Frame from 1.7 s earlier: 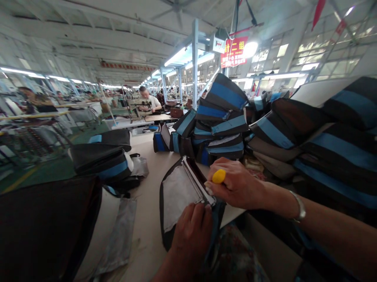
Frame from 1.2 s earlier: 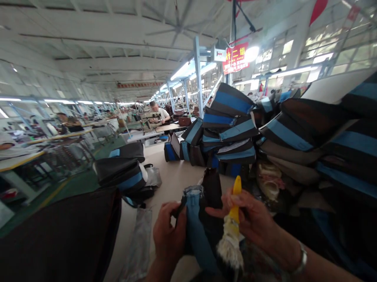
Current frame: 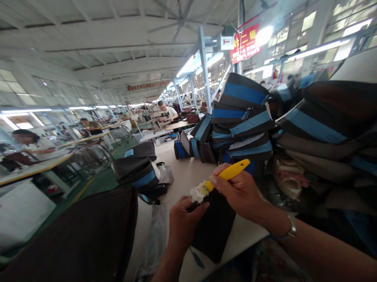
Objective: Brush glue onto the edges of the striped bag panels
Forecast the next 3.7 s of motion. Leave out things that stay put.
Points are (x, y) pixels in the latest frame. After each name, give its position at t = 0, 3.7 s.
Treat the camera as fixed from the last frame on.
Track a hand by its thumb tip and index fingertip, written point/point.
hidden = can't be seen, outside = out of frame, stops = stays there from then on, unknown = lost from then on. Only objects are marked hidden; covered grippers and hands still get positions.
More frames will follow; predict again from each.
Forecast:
dark bag panel with blue stripe: (212, 223) (185, 139)
dark bag panel with blue stripe: (88, 235) outside
left hand: (206, 204)/(204, 207) outside

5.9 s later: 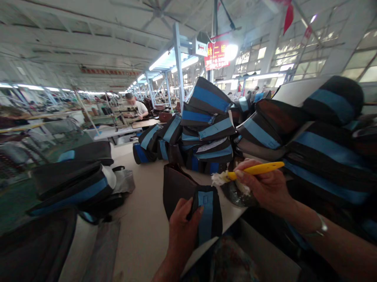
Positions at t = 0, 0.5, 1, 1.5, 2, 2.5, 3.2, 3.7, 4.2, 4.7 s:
yellow-handled glue brush: (244, 172) (233, 182) (231, 182) (220, 192) (235, 173) (186, 228) (173, 203) (176, 215) (237, 188) (235, 195)
dark bag panel with blue stripe: (193, 205) (191, 208) (190, 209) (193, 208) (189, 212) (166, 229) (166, 242) (166, 249) (169, 220) (159, 218)
left hand: (202, 208)/(203, 213) (197, 211)/(198, 220) (198, 215)/(201, 204) (204, 220)/(208, 208) (192, 224)/(196, 213) (145, 226)/(149, 220) (154, 221)/(159, 225) (153, 220)/(157, 227) (135, 200)/(138, 199) (181, 233)/(162, 226)
right hand: (238, 172)/(236, 172) (225, 185)/(225, 187) (225, 185)/(228, 189) (216, 192)/(223, 197) (231, 168)/(233, 172) (190, 209)/(190, 216) (168, 202)/(164, 205) (163, 219)/(155, 222) (232, 187)/(230, 185) (235, 192)/(236, 191)

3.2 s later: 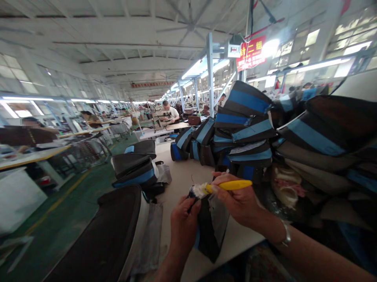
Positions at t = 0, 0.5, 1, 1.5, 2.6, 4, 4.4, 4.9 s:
yellow-handled glue brush: (220, 187) (226, 196) (286, 182) (280, 193) (247, 183) (254, 203) (238, 196) (247, 179)
dark bag panel with blue stripe: (210, 221) (211, 226) (209, 207) (199, 203) (208, 209) (208, 210) (208, 208) (209, 205)
left hand: (200, 201)/(203, 206) (199, 201)/(202, 208) (182, 184)/(183, 184) (219, 221)/(202, 210) (218, 217)/(217, 208) (223, 223)/(227, 221) (229, 231)/(232, 225) (215, 225)/(221, 221)
right hand: (216, 186)/(213, 187) (214, 197)/(210, 197) (280, 180)/(278, 179) (281, 189)/(282, 190) (242, 177)/(243, 182) (243, 206)/(241, 211) (229, 198)/(231, 203) (240, 181)/(240, 183)

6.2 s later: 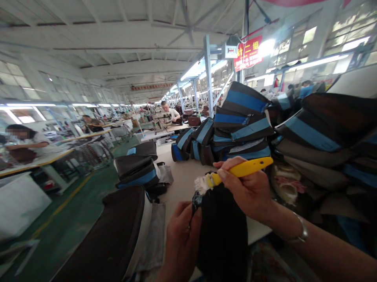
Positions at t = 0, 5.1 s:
yellow-handled glue brush: (231, 173) (315, 189)
dark bag panel with blue stripe: (221, 227) (201, 119)
dark bag panel with blue stripe: (115, 233) (239, 188)
left hand: (201, 211)/(206, 215) (231, 199)/(229, 191)
right hand: (217, 178)/(216, 179) (306, 182)/(311, 192)

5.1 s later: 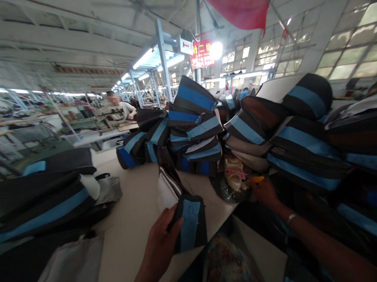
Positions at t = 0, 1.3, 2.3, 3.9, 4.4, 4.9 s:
yellow-handled glue brush: (252, 181) (219, 190) (194, 193) (133, 232) (203, 184) (217, 189)
dark bag panel with blue stripe: (183, 211) (190, 221) (185, 218) (153, 274) (153, 251) (151, 223)
left hand: (181, 218)/(181, 205) (193, 219)/(199, 210) (199, 228)/(204, 215) (124, 250)/(140, 234) (116, 239)/(127, 227) (121, 212)/(110, 210)
right hand: (246, 176)/(250, 184) (213, 194)/(212, 195) (197, 194)/(200, 196) (132, 229)/(121, 238) (176, 189)/(167, 188) unknown

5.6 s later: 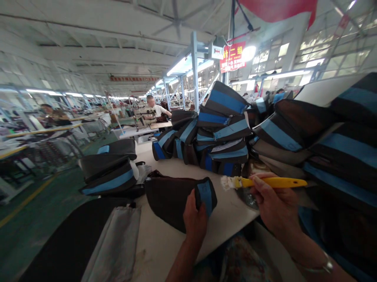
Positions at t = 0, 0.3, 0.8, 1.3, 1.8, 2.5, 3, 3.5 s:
yellow-handled glue brush: (259, 183) (214, 183) (212, 189) (237, 175) (222, 184) (243, 200) (208, 225) (208, 179)
dark bag panel with blue stripe: (180, 200) (189, 209) (187, 209) (190, 208) (190, 208) (194, 216) (187, 222) (193, 225)
left hand: (200, 202)/(195, 190) (202, 213)/(197, 196) (195, 213)/(193, 197) (197, 215)/(196, 202) (201, 221)/(208, 212) (183, 217)/(184, 207) (178, 214)/(169, 206) (179, 207)/(183, 204)
right hand: (254, 179)/(254, 179) (213, 183)/(211, 187) (213, 191)/(210, 194) (226, 177)/(225, 181) (215, 184)/(217, 190) (244, 184)/(245, 192) (209, 206)/(208, 215) (204, 172)/(206, 177)

